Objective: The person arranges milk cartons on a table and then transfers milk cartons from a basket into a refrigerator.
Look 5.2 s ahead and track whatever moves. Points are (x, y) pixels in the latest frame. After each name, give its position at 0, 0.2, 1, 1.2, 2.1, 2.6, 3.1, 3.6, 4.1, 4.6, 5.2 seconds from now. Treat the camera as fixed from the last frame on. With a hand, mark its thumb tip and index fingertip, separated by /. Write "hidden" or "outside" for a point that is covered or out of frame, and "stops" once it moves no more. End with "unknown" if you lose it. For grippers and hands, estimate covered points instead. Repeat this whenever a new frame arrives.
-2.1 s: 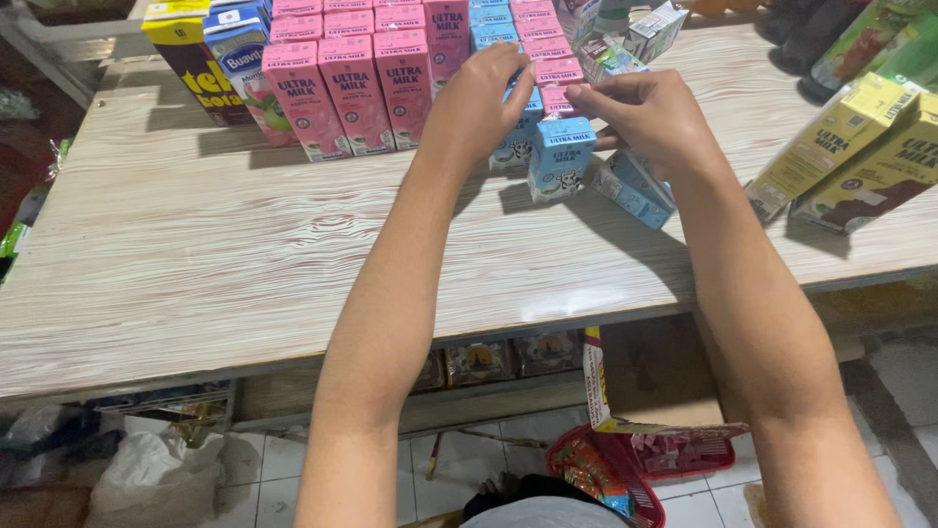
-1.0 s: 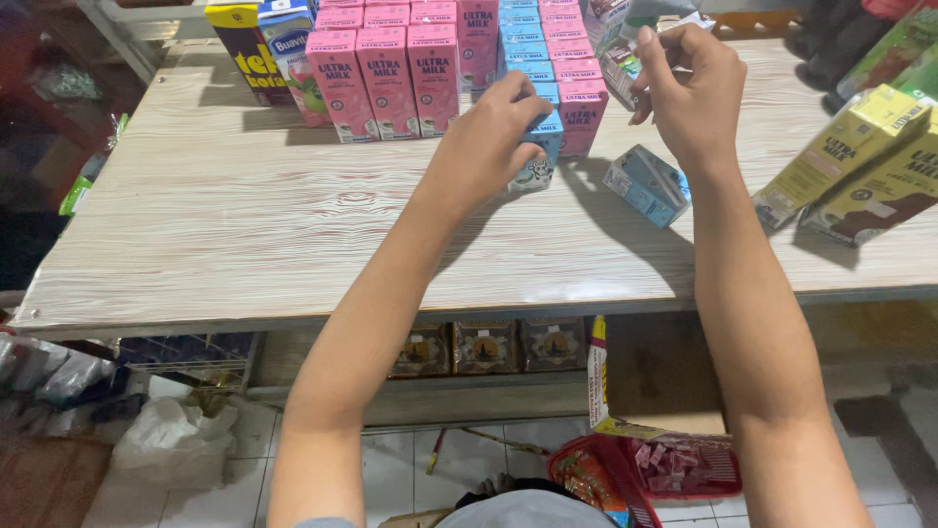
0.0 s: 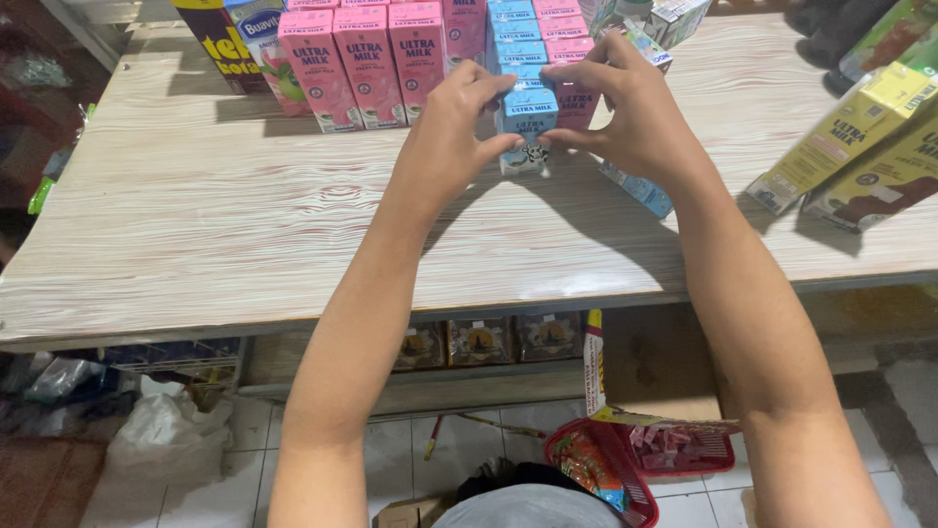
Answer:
small blue Ultra Milk carton: (639, 191) (639, 191) (605, 183) (532, 163) stops
yellow Ultra Milk carton: (832, 139) (832, 139) (832, 139) (832, 139) (832, 139) (832, 139) (832, 139) (832, 139) (800, 155) (481, 110) (205, 121)
yellow Ultra Milk carton: (884, 169) (884, 169) (884, 169) (884, 169) (884, 169) (884, 169) (884, 169) (932, 163) (883, 187) (664, 167) (294, 171)
left hand: (521, 146)/(516, 78) (518, 148)/(514, 82) (506, 72)/(500, 68) (515, 77)/(503, 90) (497, 57)/(508, 79) (514, 68)/(518, 86) (545, 77)/(531, 83) (849, 179)/(858, 72) (781, 203)/(768, 121) (489, 152)/(442, 95) (203, 133)/(172, 80)
right hand: (544, 141)/(542, 71) (545, 145)/(547, 78) (595, 190)/(608, 138) (531, 181)/(545, 123) (530, 175)/(528, 112) (574, 140)/(600, 83) (618, 142)/(621, 106) (883, 180)/outside (849, 214)/(895, 155) (686, 215)/(690, 125) (309, 180)/(261, 101)

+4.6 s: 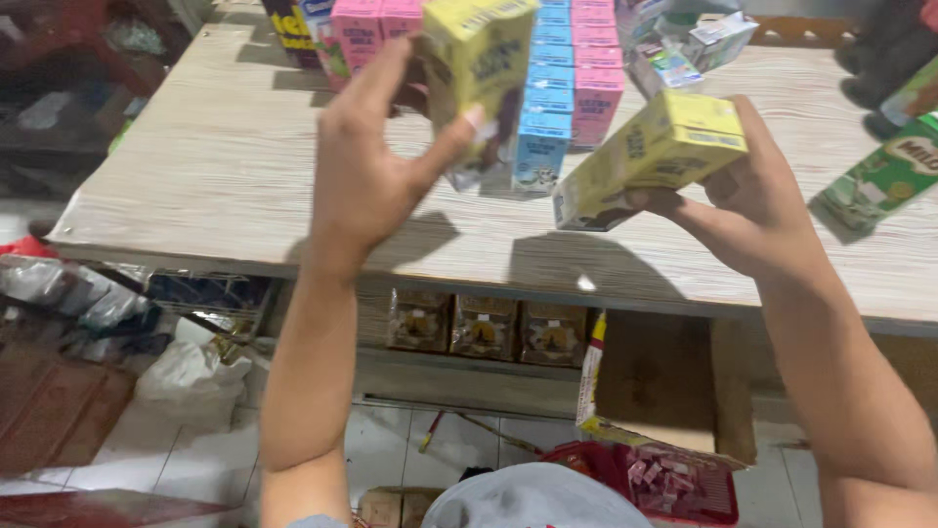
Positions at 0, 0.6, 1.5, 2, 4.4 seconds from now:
yellow Ultra Milk carton: (478, 81) (275, 77) outside stops
yellow Ultra Milk carton: (648, 161) (322, 125) (242, 51) (242, 47) (327, 20)
green Milo carton: (882, 179) hidden hidden hidden (876, 118)
left hand: (481, 120)/(450, 66) (257, 89)/(239, 39) (213, 20)/(224, 19) outside/(232, 32) (682, 7)/outside
right hand: (665, 211)/(676, 124) (335, 138)/(303, 60) (271, 82)/(231, 5) (266, 56)/outside (843, 144)/(891, 79)

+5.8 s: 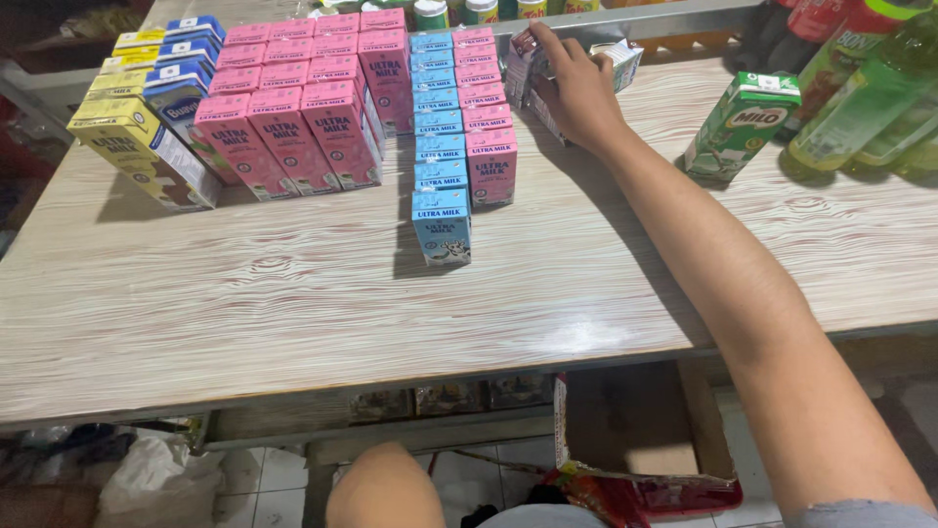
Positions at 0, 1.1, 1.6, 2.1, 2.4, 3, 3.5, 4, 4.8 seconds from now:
small brown Indomilk carton: (523, 65) (519, 66) (520, 63) (521, 71) (518, 62) (513, 47) stops
small brown Indomilk carton: (547, 111) (547, 111) (547, 111) (547, 111) (547, 111) (562, 108) (532, 85) (524, 76) (515, 71)
small brown Indomilk carton: (620, 63) (620, 63) (620, 63) (620, 63) (620, 63) (620, 63) (620, 63) (620, 63) (588, 76)
left hand: (573, 174)/(540, 154) (643, 388)/(589, 324) (616, 240)/(574, 196) (487, 34)/(456, 33) (467, 93)/(463, 88) (465, 88)/(467, 82) stops
right hand: (537, 86)/(538, 25) (537, 84)/(536, 25) (537, 84)/(537, 23) (537, 85)/(536, 28) (529, 74)/(534, 24) (554, 112)/(574, 65) (537, 91)/(548, 60) (520, 86)/(534, 52) (600, 87)/(611, 51)

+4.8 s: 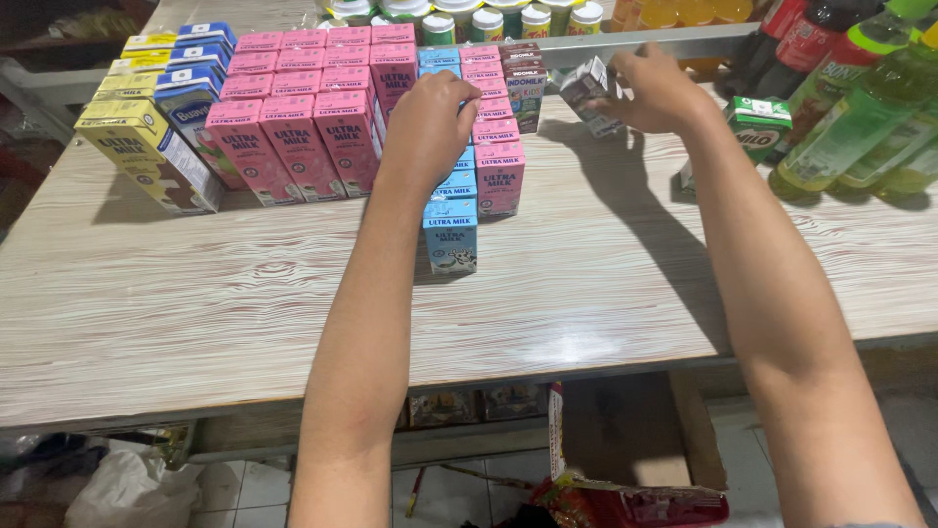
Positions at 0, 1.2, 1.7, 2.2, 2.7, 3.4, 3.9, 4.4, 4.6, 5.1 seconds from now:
small brown Indomilk carton: (592, 97) (531, 114) hidden hidden hidden hidden hidden hidden hidden hidden
right hand: (602, 107)/(613, 74) (531, 128)/(539, 87) (581, 173)/(601, 160) (703, 300)/(731, 262) outside outside outside outside outside unknown

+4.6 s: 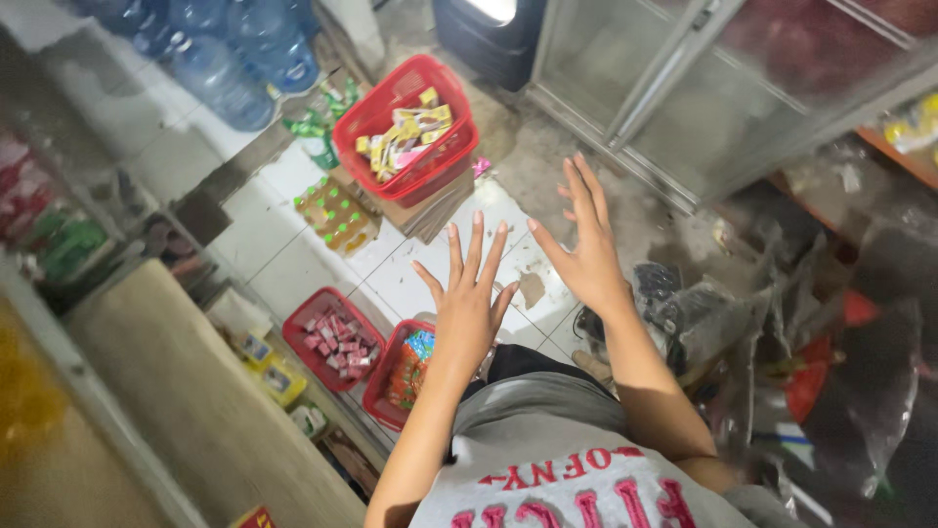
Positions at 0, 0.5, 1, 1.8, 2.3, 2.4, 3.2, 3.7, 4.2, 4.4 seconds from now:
glass refrigerator door: (762, 95) (762, 95) (762, 95) (762, 95) (762, 95) outside (810, 28) (785, 147) (826, 178) (835, 188)
left hand: (515, 288)/(499, 227) (557, 261)/(557, 199) (542, 194)/(550, 146) (628, 43)/outside outside outside outside (707, 58)/(754, 31) (749, 139)/(795, 133) (779, 157)/(820, 160)
right hand: (532, 229)/(568, 161) (613, 218)/(665, 169) (565, 165)/(601, 130) (680, 11)/outside outside outside outside (721, 75)/(744, 86) (768, 177)/(787, 191) (779, 200)/(804, 211)

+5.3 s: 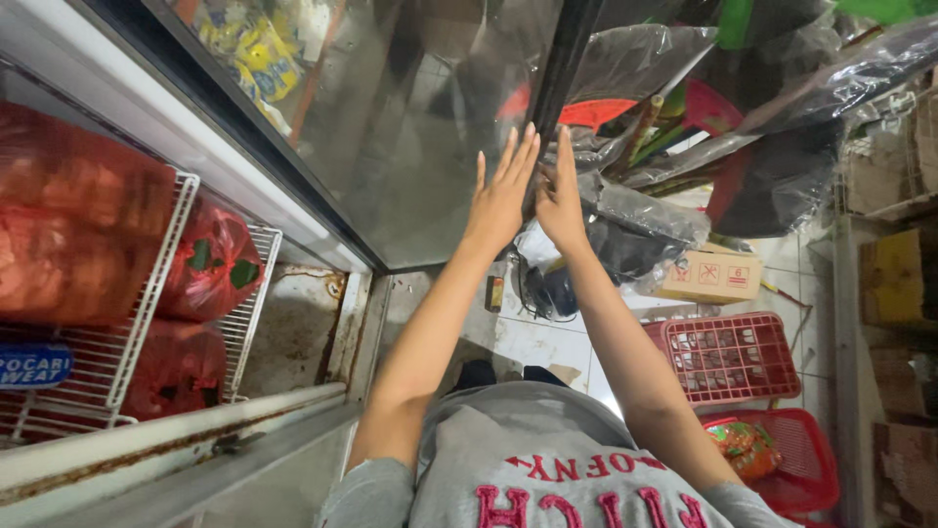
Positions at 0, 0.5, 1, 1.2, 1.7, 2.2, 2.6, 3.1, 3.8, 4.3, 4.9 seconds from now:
left hand: (509, 192)/(535, 137) (508, 195)/(528, 139) (506, 219)/(468, 157) (441, 232)/(381, 176) (446, 242)/(393, 172) (738, 352)/(781, 274) (921, 446)/outside outside outside outside outside
right hand: (545, 188)/(566, 130) (546, 184)/(571, 128) (517, 187)/(559, 140) (455, 205)/(487, 145) (445, 221)/(485, 153) (808, 351)/(931, 359) outside outside outside outside outside

